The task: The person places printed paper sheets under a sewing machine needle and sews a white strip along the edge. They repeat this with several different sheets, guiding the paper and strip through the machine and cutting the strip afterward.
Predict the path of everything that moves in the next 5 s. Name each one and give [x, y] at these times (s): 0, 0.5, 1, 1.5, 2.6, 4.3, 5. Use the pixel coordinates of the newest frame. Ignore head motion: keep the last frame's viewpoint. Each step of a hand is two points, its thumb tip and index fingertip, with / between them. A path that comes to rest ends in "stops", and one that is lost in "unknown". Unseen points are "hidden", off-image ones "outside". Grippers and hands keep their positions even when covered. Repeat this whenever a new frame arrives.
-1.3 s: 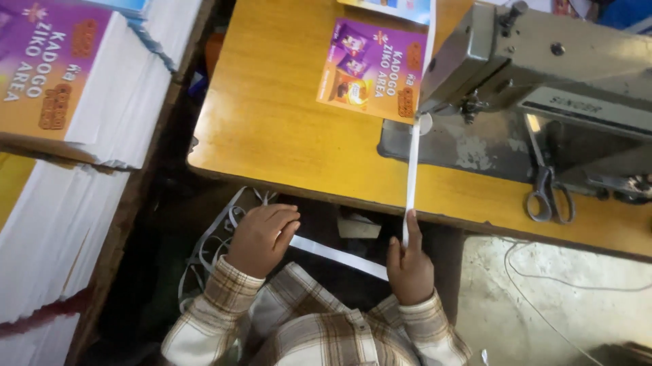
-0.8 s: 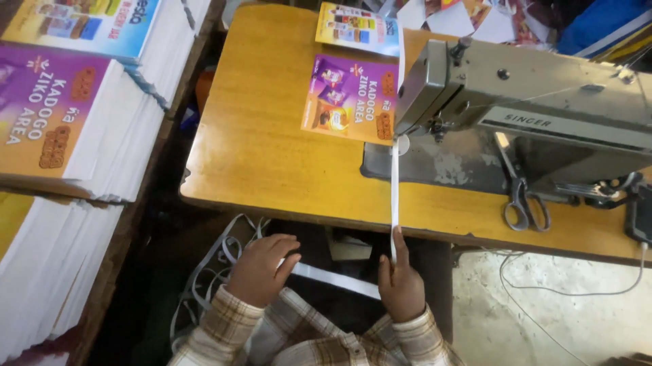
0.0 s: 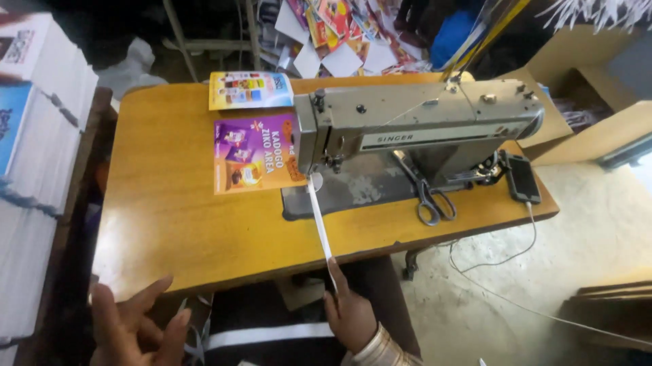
left hand: [183, 311]/[93, 286] [159, 327]/[153, 305] [154, 332]/[145, 311] outside outside unknown

